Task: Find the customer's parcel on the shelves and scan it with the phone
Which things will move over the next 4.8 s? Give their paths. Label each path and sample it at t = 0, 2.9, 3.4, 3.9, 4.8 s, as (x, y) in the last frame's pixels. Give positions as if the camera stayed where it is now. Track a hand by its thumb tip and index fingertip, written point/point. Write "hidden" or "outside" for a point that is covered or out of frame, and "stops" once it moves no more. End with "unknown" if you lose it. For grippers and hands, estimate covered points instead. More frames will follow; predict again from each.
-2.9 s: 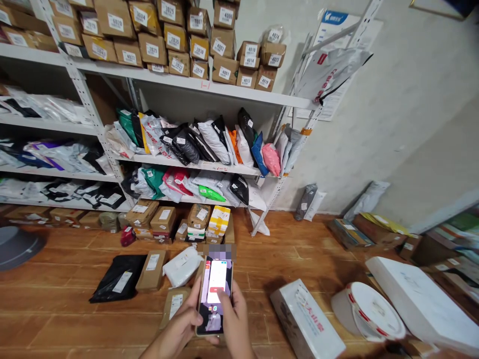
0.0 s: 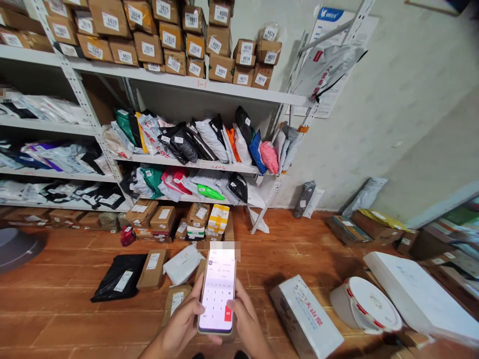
smartphone: (218, 290) hidden hidden (272, 158) (263, 161)
left hand: (203, 309)/(206, 268) (255, 153)/(250, 154) (264, 153)/(260, 152) (265, 148)/(266, 151) (259, 149)/(267, 150)

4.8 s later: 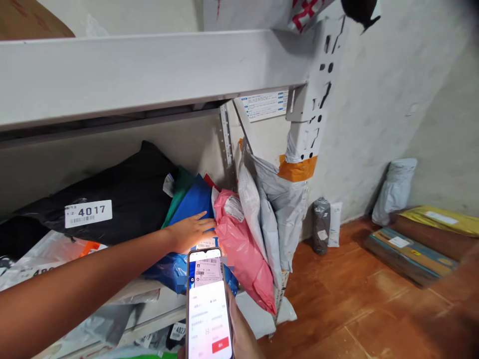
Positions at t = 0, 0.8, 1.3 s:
smartphone: (208, 309) (209, 315) (247, 318)
right hand: (222, 306)/(211, 279) outside/(215, 283) outside/(252, 287)

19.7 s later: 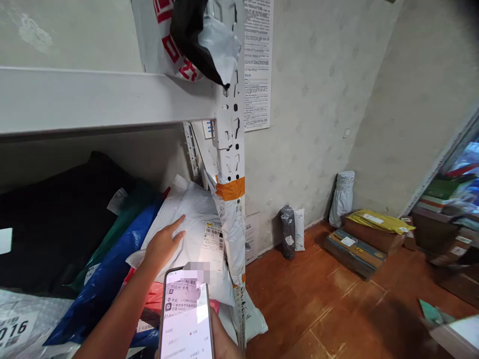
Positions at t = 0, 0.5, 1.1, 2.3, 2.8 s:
smartphone: (186, 331) (189, 336) (194, 334) stops
right hand: (197, 326)/(172, 310) outside/(192, 300) outside/(199, 296) outside/(199, 299) outside/(201, 298)

